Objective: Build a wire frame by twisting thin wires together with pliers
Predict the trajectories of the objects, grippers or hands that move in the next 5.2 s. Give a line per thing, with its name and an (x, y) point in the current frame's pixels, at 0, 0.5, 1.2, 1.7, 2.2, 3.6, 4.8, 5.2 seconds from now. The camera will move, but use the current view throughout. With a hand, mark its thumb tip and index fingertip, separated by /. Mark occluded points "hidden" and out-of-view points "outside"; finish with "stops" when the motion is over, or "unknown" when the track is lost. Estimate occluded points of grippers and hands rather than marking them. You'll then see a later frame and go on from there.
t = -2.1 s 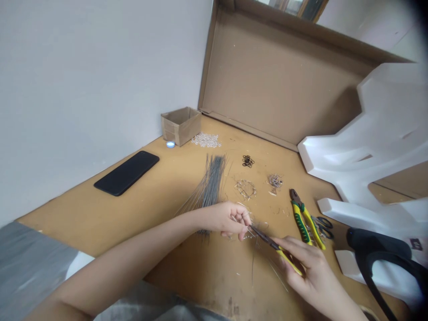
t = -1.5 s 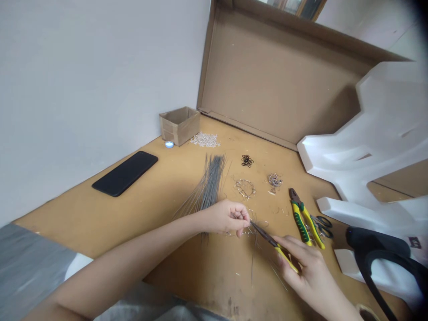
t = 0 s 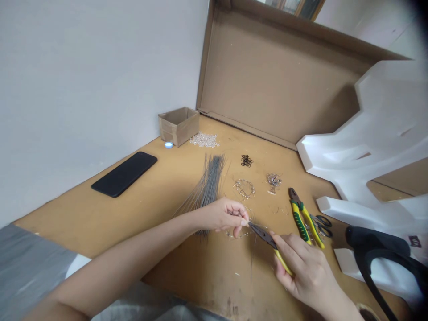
yellow-handled needle-nose pliers: (274, 243) (273, 242) (273, 243) (271, 240) (272, 229) hidden (279, 241) (279, 241)
star-shaped wire ring frame: (239, 228) (238, 229) (238, 229) (235, 226) (238, 227) (238, 229) (238, 221) (239, 216)
left hand: (247, 224)/(246, 226) (249, 221)/(246, 224) (247, 223)/(246, 226) (247, 217)/(244, 220) (244, 209)/(241, 212) (248, 214)/(246, 214) (244, 201)/(240, 202) (244, 199)/(241, 201)
right hand: (281, 256)/(270, 234) (278, 255)/(267, 233) (279, 254)/(269, 234) (276, 251)/(266, 236) (273, 235)/(271, 224) (257, 210)/(247, 212) (241, 223)/(258, 194) (256, 209)/(250, 201)

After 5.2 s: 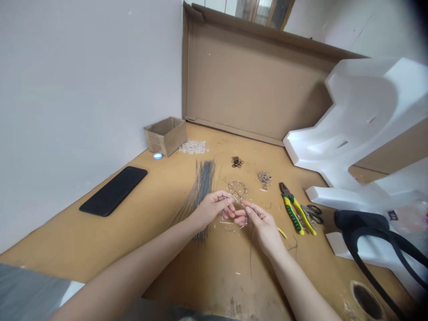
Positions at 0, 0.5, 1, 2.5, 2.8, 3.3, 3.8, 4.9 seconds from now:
star-shaped wire ring frame: (232, 216) (233, 217) (231, 227) (219, 197) (219, 196) (220, 217) (224, 253) (224, 246)
left hand: (235, 199)/(233, 202) (231, 194)/(234, 201) (240, 208)/(240, 212) (218, 182)/(220, 185) (216, 181)/(219, 183) (226, 198)/(227, 202) (237, 236)/(234, 235) (239, 211)/(240, 212)
right hand: (248, 207)/(242, 201) (251, 206)/(243, 206) (247, 209)/(237, 212) (259, 203)/(257, 202) (257, 208)/(254, 209) (233, 203)/(230, 203) unknown

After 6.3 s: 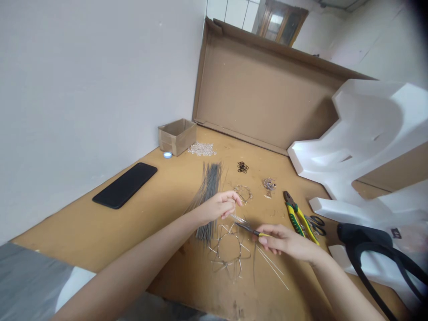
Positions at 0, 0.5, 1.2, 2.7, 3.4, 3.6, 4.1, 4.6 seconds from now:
yellow-handled needle-nose pliers: (258, 234) (257, 233) (258, 233) (267, 228) (264, 236) (260, 238) (267, 238) (263, 234)
short thin wire piece: (235, 214) (235, 214) (235, 214) (245, 210) (244, 214) (243, 213) (244, 210) (238, 220)
left hand: (235, 205)/(239, 206) (236, 206)/(240, 207) (235, 207)/(239, 208) (240, 216)/(243, 214) (241, 208)/(242, 210) (241, 211)/(240, 214) stops
right hand: (260, 240)/(257, 244) (258, 239)/(257, 246) (257, 238)/(259, 247) (267, 223)/(265, 237) (267, 230)/(254, 243) (264, 232)/(250, 240) (273, 232)/(257, 243) (274, 238)/(263, 227)

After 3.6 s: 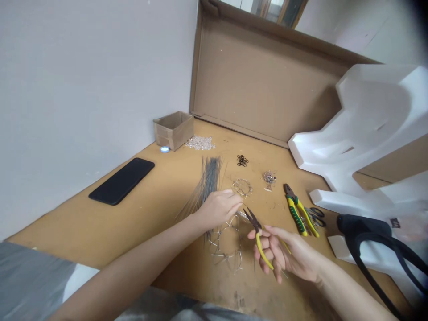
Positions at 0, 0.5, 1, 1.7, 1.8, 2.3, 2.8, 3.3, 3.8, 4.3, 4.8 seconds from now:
yellow-handled needle-nose pliers: (261, 232) (268, 232) (264, 228) (261, 226) (261, 226) (261, 226) (266, 227) (264, 226) (264, 226) (264, 218) (264, 220)
short thin wire piece: (243, 207) (244, 204) (238, 214) (237, 215) (237, 215) (237, 214) (238, 206) (239, 206) (239, 206) (241, 206) (243, 205)
right hand: (264, 225)/(250, 234) (273, 225)/(257, 237) (275, 231)/(263, 220) (277, 228)/(260, 221) (277, 229)/(261, 221) (275, 227)/(260, 219) (265, 233)/(260, 230) (266, 231)/(260, 232) (267, 232)/(260, 232) (266, 223)/(262, 223) (264, 219)/(261, 231)

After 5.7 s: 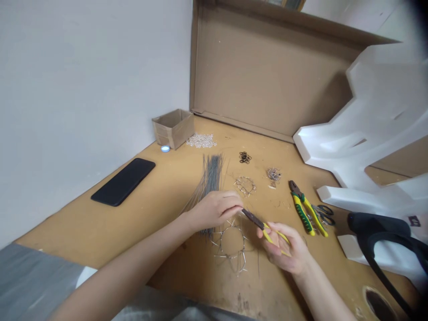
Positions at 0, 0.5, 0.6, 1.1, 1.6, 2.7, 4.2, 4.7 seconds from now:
yellow-handled needle-nose pliers: (265, 228) (275, 208) (270, 210) (267, 211) (267, 206) stops
star-shaped wire ring frame: (232, 242) (232, 242) (232, 242) (232, 242) (232, 242) (237, 241) (240, 230) (239, 228)
short thin wire piece: (242, 210) (237, 202) (238, 202) (241, 212) (244, 214) (253, 209) (247, 216) (248, 212)
left hand: (240, 208)/(242, 211) (238, 197)/(235, 203) (239, 199)/(236, 206) (242, 213)/(238, 219) (241, 216)/(239, 221) (234, 226)/(234, 225) (245, 214)/(241, 216) (243, 212)/(239, 214)
right hand: (266, 223)/(257, 235) (272, 214)/(270, 206) (270, 215)/(272, 207) (267, 213)/(268, 207) (248, 212)/(244, 213) (258, 206)/(256, 210) (255, 213)/(249, 216) (257, 211)/(251, 214)

